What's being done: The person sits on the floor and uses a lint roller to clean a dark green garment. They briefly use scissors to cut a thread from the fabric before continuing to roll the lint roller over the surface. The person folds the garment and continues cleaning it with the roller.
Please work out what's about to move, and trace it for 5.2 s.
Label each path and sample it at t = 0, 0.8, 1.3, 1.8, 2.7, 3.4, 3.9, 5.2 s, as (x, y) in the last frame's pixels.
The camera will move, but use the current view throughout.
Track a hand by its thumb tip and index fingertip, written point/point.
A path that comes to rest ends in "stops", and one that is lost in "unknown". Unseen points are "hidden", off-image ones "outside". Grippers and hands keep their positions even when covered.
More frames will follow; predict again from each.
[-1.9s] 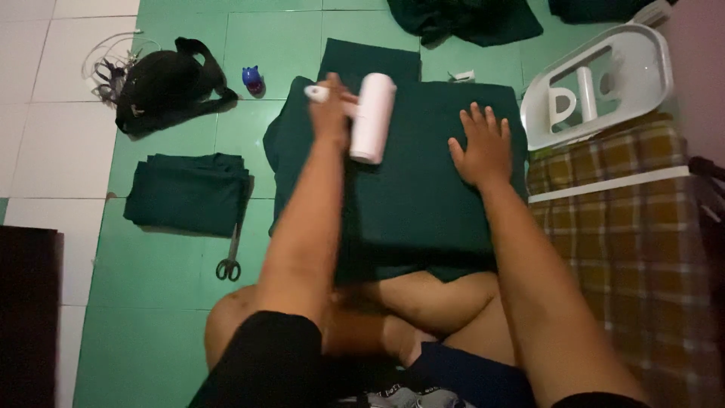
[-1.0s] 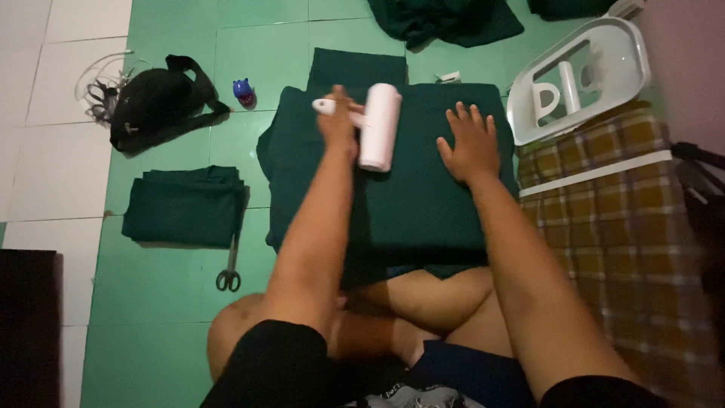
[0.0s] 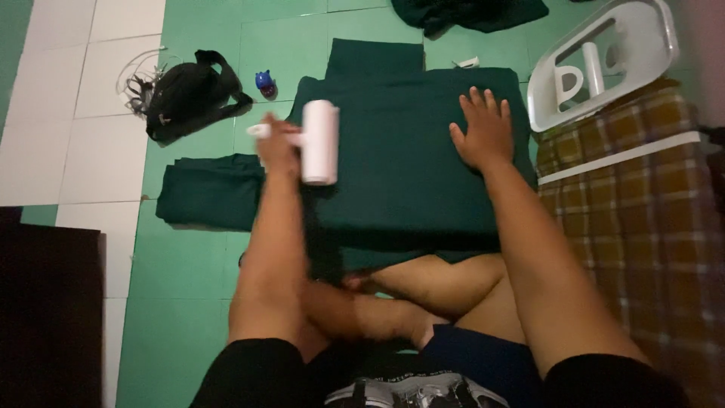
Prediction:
white lint roller: (317, 142) (375, 170) (235, 219) (370, 188) (352, 188) (270, 215) (412, 147) (335, 194)
left hand: (264, 115)/(283, 130) (334, 134)/(342, 147) (170, 208)/(194, 216) (317, 161)/(334, 171) (286, 163)/(310, 172) (204, 204)/(228, 214) (367, 108)/(380, 124) (277, 171)/(293, 186)
right hand: (452, 124)/(462, 99) (440, 185)/(451, 153) stops

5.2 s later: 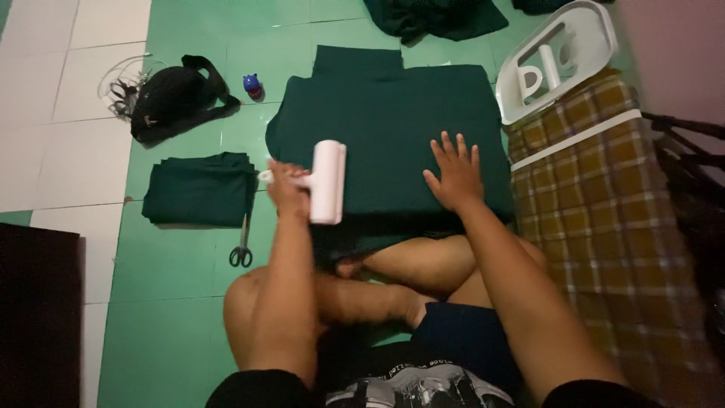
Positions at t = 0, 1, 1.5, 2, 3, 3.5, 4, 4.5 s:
white lint roller: (326, 181) (338, 176) (316, 172) (351, 175) (383, 178) (273, 205) (311, 169) (335, 150)
left hand: (270, 160)/(286, 174) (276, 153)/(296, 171) (249, 153)/(270, 169) (287, 149)/(310, 169) (322, 144)/(345, 161) (202, 189)/(227, 202) (233, 153)/(266, 154) (270, 125)/(298, 141)

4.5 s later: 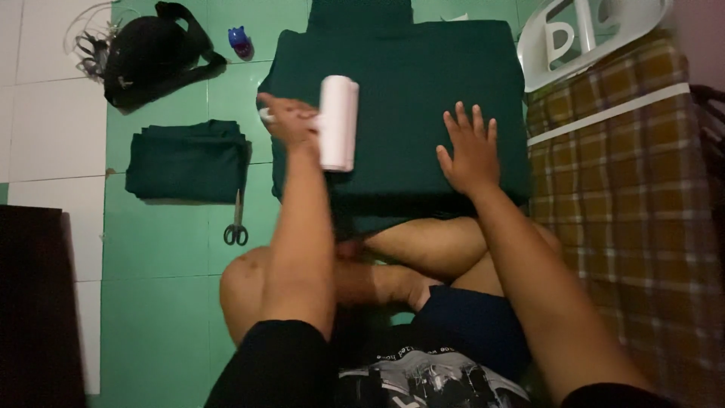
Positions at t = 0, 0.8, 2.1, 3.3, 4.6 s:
white lint roller: (335, 122) (269, 105) (230, 239) (209, 249) (209, 249)
left hand: (260, 93)/(293, 112) (195, 97)/(221, 105) (255, 221)/(234, 203) (294, 191)/(287, 193) (252, 78)/(261, 83)
right hand: (439, 146)/(446, 115) (440, 144)/(447, 112) (504, 175)/(515, 148) (520, 184)/(530, 182) (566, 62)/(562, 71)

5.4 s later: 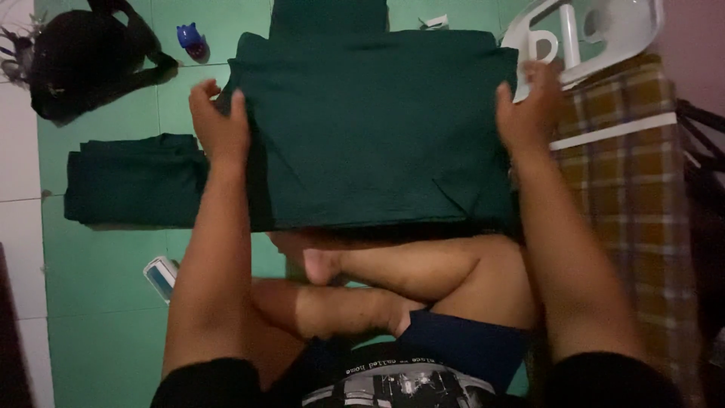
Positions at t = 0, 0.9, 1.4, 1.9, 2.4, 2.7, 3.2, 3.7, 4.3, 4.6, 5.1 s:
white lint roller: (162, 279) (162, 279) (162, 279) (165, 278) (133, 268) (342, 242) (353, 191) (520, 175) (442, 172) (528, 178) (399, 170)
left hand: (237, 94)/(214, 79) (238, 202)/(238, 206) (235, 203)/(233, 205) (187, 285)/(143, 298) (168, 274)/(99, 282) (358, 266)/(325, 271) (322, 180)/(306, 149) (321, 187)/(303, 150) stops
right hand: (504, 84)/(522, 62) (501, 194)/(507, 180) (429, 217)/(437, 180) (423, 228)/(435, 181) (393, 235)/(394, 214) (437, 236)/(386, 222) (381, 180)/(381, 176) (555, 170)/(559, 165) (481, 160)/(482, 156) (568, 169)/(566, 166) (445, 174)/(472, 148)

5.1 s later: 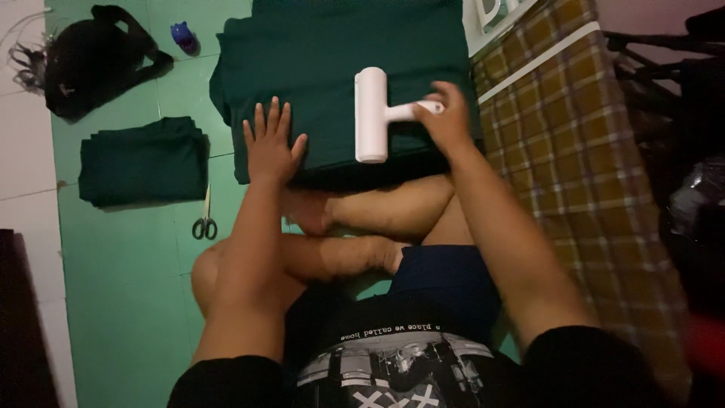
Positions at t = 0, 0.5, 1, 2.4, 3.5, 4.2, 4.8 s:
white lint roller: (374, 114) (378, 116) (378, 116) (375, 111) (396, 55) (446, 104) (419, 113)
left hand: (306, 138)/(287, 106) (302, 138)/(284, 106) (300, 138)/(282, 107) (314, 131)/(291, 105) (302, 112)/(279, 83) (301, 111)/(276, 81) (291, 119)/(272, 91)
right hand: (413, 109)/(434, 83) (633, 175)/(711, 152) (636, 198)/(695, 194) (405, 94)/(409, 90) (418, 28)/(425, 40) (481, 86)/(491, 87) (453, 87)/(458, 97)

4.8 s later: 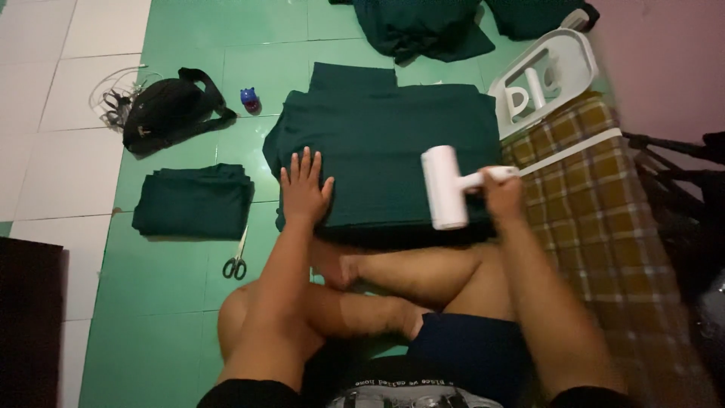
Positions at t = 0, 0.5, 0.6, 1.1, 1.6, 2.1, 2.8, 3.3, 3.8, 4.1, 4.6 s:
white lint roller: (447, 187) (431, 159) (394, 156) (428, 119) (375, 169) (376, 134) (295, 124) (300, 141) (358, 172) (305, 182) (365, 179)
left hand: (332, 180)/(318, 154) (331, 182)/(320, 161) (337, 194)/(326, 169) (354, 200)/(355, 192) (342, 176)/(342, 177) (320, 99)/(341, 115) (221, 99)/(252, 108) (235, 114)/(261, 126) (294, 138)/(318, 152) (235, 157)/(262, 168) (299, 149)/(325, 160)
right hand: (481, 168)/(484, 177) (469, 154)/(481, 154) (432, 157)/(438, 159) (426, 161)/(431, 152) (445, 153)/(447, 146) (425, 162)/(433, 141) stops

